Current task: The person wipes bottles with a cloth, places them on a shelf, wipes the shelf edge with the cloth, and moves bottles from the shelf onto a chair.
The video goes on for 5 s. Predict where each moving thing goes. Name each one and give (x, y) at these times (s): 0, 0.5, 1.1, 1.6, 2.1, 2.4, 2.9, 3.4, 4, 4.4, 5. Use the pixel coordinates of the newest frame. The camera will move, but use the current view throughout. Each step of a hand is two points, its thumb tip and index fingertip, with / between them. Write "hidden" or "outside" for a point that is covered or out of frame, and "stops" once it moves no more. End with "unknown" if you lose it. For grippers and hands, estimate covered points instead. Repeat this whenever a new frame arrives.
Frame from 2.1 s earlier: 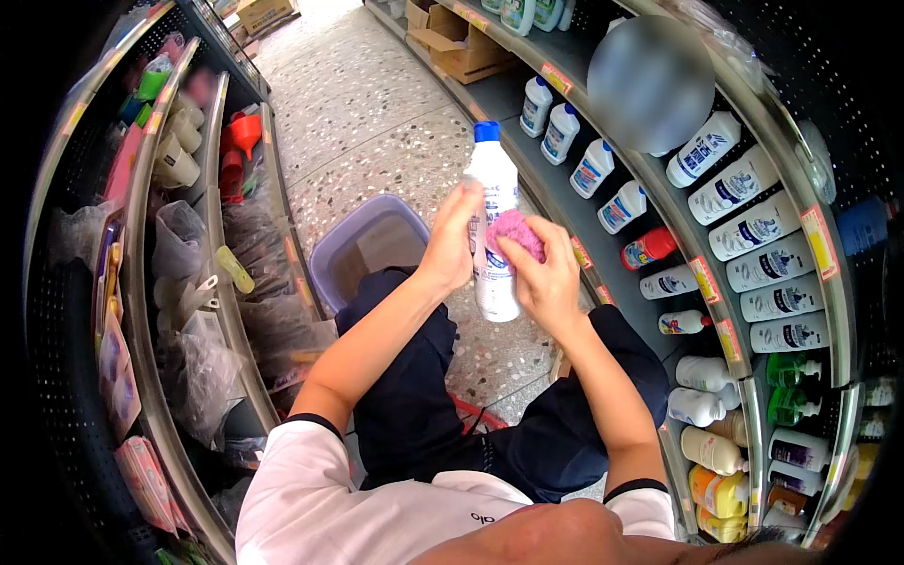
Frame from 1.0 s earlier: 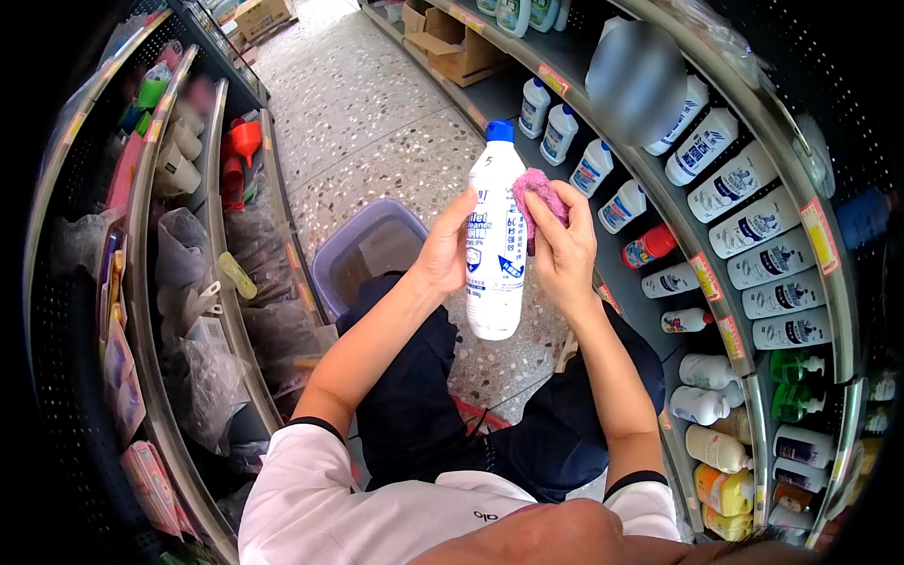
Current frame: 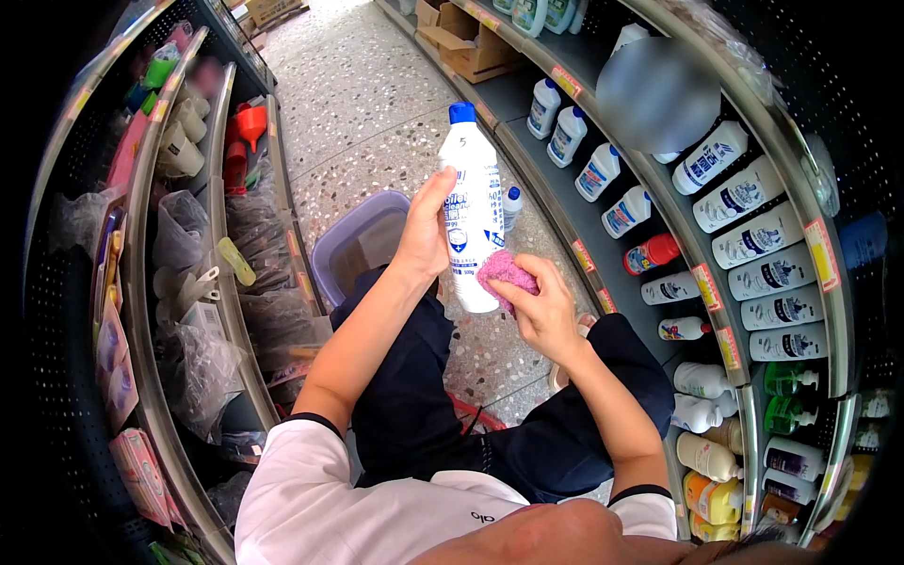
white bottle with blue cap: (473, 209) (500, 222) (511, 229) (515, 230) (493, 215) (476, 208) (507, 226) (522, 233) (505, 226) (477, 208) (501, 225)
pink cloth: (504, 275) (528, 228) (551, 194) (547, 198) (506, 230) (485, 277) (515, 234) (554, 202) (531, 210) (504, 258) (519, 247)
left hand: (448, 168)/(478, 167) (487, 184)/(502, 178) (503, 195)/(507, 189) (508, 199)/(508, 190) (475, 178)/(487, 175) (459, 173)/(473, 168) (483, 184)/(511, 182) (508, 204)/(513, 180) (496, 194)/(506, 177) (467, 177)/(478, 167) (507, 202)/(507, 190)
right hand: (515, 301)/(491, 282) (531, 257)/(514, 230) (545, 219)/(546, 182) (544, 228)/(538, 191) (515, 263)/(496, 237) (504, 304)/(479, 286) (519, 263)/(504, 239) (549, 229)/(542, 195) (533, 237)/(517, 208) (517, 286)/(492, 268) (530, 277)/(511, 254)

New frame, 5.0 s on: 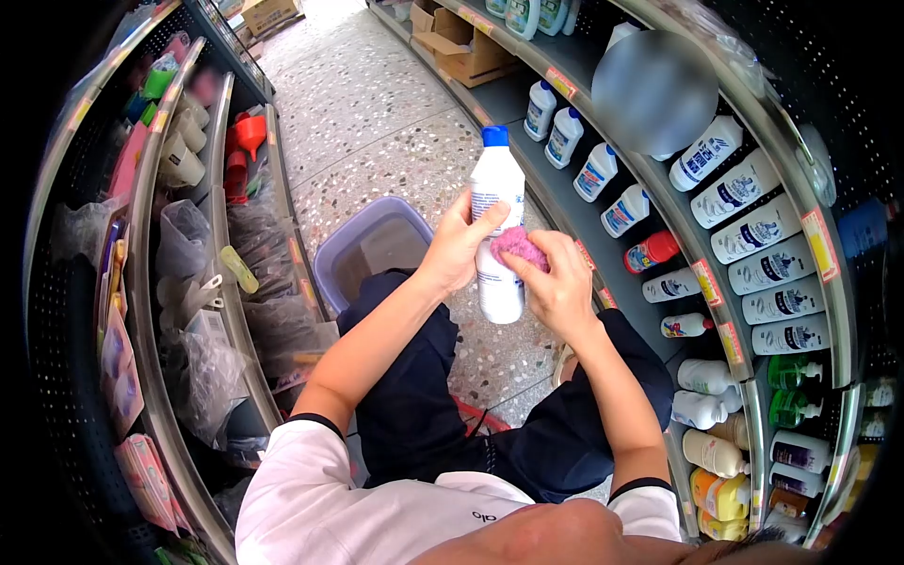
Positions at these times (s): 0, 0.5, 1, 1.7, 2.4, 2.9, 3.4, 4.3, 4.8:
white bottle with blue cap: (499, 226) (520, 240) (497, 228) (481, 220) (479, 207) (466, 202) (445, 179) (479, 200) (483, 180)
pink cloth: (517, 247) (549, 202) (521, 222) (487, 274) (562, 218) (559, 237) (489, 239) (498, 281) (548, 227)
left hand: (503, 203)/(504, 191) (509, 199)/(517, 196) (492, 192)/(490, 181) (484, 191)/(486, 183) (452, 161)/(480, 162) (434, 160)/(461, 153) (417, 158)/(439, 151) (424, 174)/(482, 143) (495, 176)/(499, 168)
right hand: (529, 276)/(508, 254) (553, 232)/(538, 200) (524, 251)/(506, 222) (498, 300)/(479, 279) (566, 208)/(571, 184) (580, 210)/(588, 191) (482, 265)/(506, 213) (540, 221)/(495, 224) (549, 224)/(572, 202)

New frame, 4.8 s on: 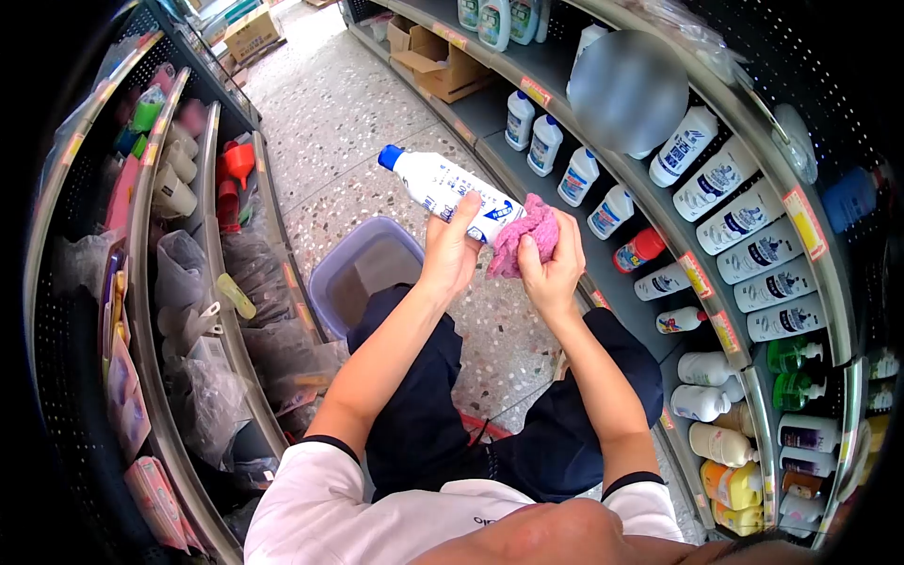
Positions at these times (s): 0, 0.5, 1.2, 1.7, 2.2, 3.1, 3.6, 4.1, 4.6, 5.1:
white bottle with blue cap: (458, 196) (466, 212) (444, 207) (470, 220) (447, 208) (511, 142) (533, 78) (549, 29) (551, 39) (562, 45)
pink cloth: (524, 236) (506, 276) (525, 242) (538, 224) (549, 221) (539, 210) (542, 158) (563, 155) stops
left hand: (468, 191)/(474, 183) (472, 214)/(476, 189) (407, 183)/(440, 178) (438, 195)/(467, 197) (451, 201)/(455, 183) (531, 173)/(504, 130) (551, 100)/(526, 68) (562, 43)/(543, 21) (565, 49)/(548, 31) (575, 44)/(561, 32)
right hand: (524, 233)/(546, 210) (541, 226)/(512, 225) (534, 251)/(540, 206) (558, 217)/(557, 194) (564, 193)/(552, 183) (531, 189)/(535, 166) (537, 140)/(554, 122) (560, 139)/(575, 131) (560, 147)/(574, 139) (559, 150)/(574, 139)

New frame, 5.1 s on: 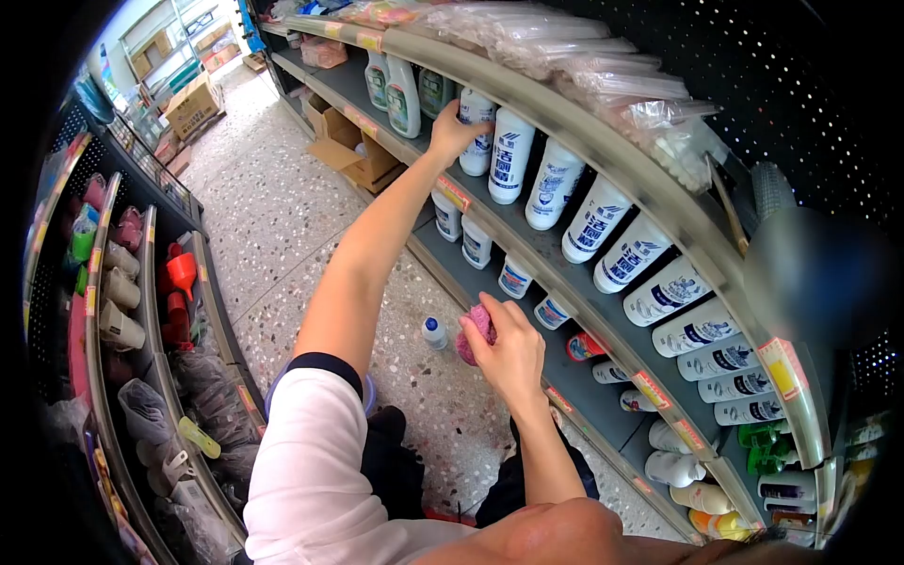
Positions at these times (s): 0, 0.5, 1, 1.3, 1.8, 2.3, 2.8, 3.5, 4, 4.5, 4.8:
pink cloth: (475, 332) (468, 334) (515, 325) (510, 335) (497, 335) (498, 351) (444, 421) (408, 430) (441, 444) (411, 452) (374, 440)
white bottle with blue cap: (435, 333) (435, 333) (435, 333) (435, 333) (431, 331) (426, 364) (407, 470) (363, 465) (373, 470) (363, 464) (356, 454)
left hand: (492, 127)/(475, 110) (490, 128)/(476, 108) (422, 269)/(417, 245) (421, 351)/(408, 317) (439, 346)/(428, 318) (430, 373)/(418, 335) (426, 455)/(400, 417) (397, 446)/(376, 420) (402, 449)/(377, 420) (399, 443)/(373, 409) (390, 427)/(363, 402)
right hand: (466, 322)/(486, 297) (458, 323)/(478, 299) (514, 307)/(533, 291) (504, 318)/(526, 302) (492, 324)/(511, 305) (497, 328)/(514, 308) (474, 415)/(445, 380) (392, 430)/(408, 419) (436, 392)/(431, 413) (398, 461)/(402, 438) (373, 471)/(358, 452)

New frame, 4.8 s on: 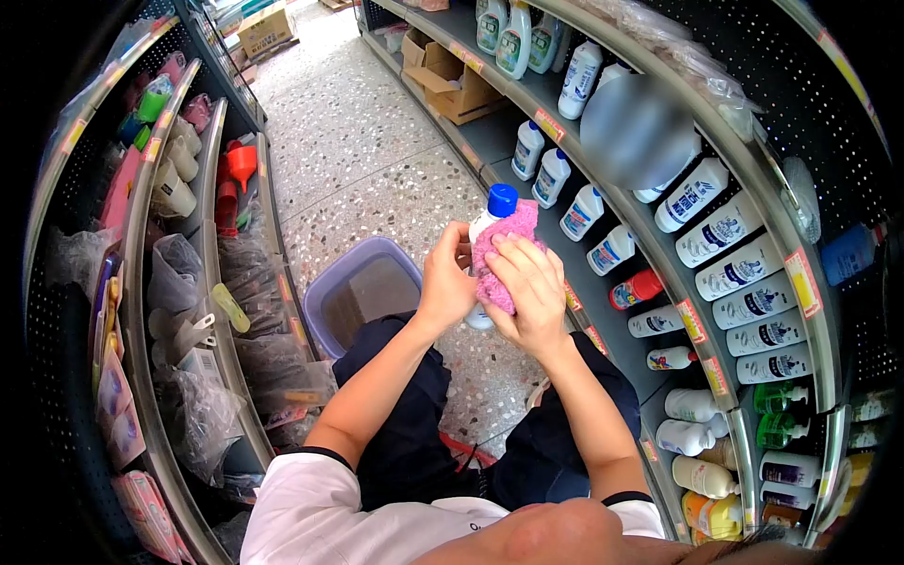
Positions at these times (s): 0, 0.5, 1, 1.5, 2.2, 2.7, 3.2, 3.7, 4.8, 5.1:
pink cloth: (504, 251) (536, 259) (494, 250) (526, 262) (518, 255) (535, 263) (535, 254) (508, 251) (541, 266) (545, 261)
white bottle with blue cap: (489, 257) (489, 266) (475, 259) (482, 262) (490, 262) (494, 267) (499, 248) (480, 233) (507, 278) (511, 261)
left hand: (500, 265)/(481, 236) (506, 287)/(488, 242) (488, 261)/(475, 227) (493, 276)/(483, 231) (497, 277)/(486, 231) (496, 287)/(489, 231) (496, 259)/(476, 225) (490, 259)/(465, 209) (499, 297)/(492, 238) (500, 274)/(485, 225)
right hand: (482, 297)/(490, 256) (528, 251)/(523, 228) (485, 297)/(481, 261) (520, 261)/(519, 233) (508, 277)/(516, 233) (540, 251)/(521, 218) (530, 244)/(536, 208) (494, 265)/(513, 218) (547, 243)/(521, 223) (551, 243)/(538, 215)

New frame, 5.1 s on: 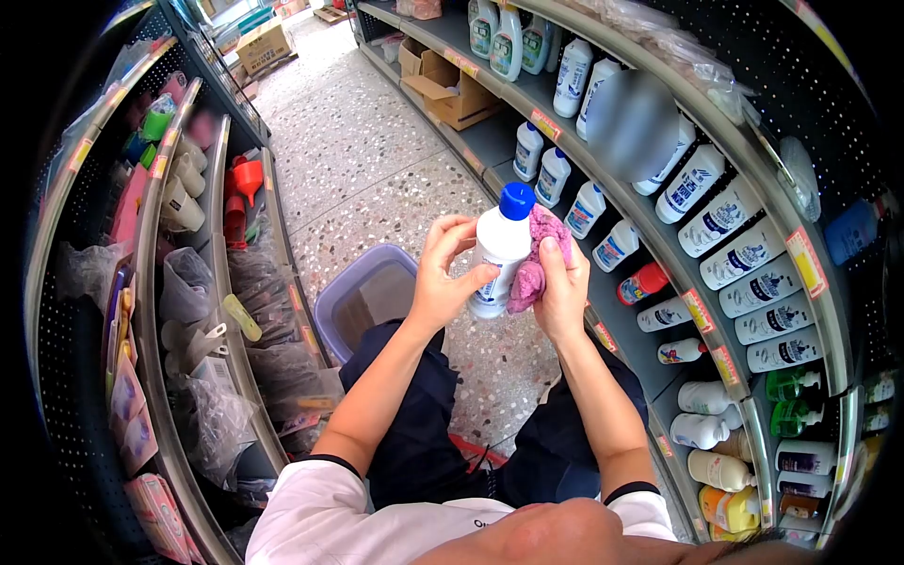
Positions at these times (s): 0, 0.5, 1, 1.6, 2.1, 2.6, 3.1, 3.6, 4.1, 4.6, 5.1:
pink cloth: (541, 254) (504, 253) (492, 252) (537, 254) (490, 251) (466, 289) (487, 259) (465, 282) (464, 305) (470, 309) (476, 289)
white bottle with blue cap: (500, 251) (475, 237) (473, 238) (495, 267) (478, 263) (441, 248) (470, 270) (446, 254) (419, 241) (420, 239) (421, 234)
left hand: (498, 269)/(481, 223) (496, 261)/(467, 216) (486, 259)/(468, 221) (472, 266)/(486, 224) (445, 227)/(480, 215) (402, 218)/(442, 206) (442, 230)/(480, 220) (407, 217)/(446, 208) (371, 215)/(408, 200) (366, 218)/(413, 195) (378, 216)/(401, 198)
right hand: (544, 236)/(532, 210) (492, 264)/(504, 215) (483, 296)/(481, 251) (544, 219)/(524, 220) (482, 292)/(473, 244) (469, 330)/(449, 292) (483, 289)/(474, 241) (469, 317)/(451, 275) (467, 349)/(444, 316) (473, 337)/(461, 301) (456, 325)/(446, 292)

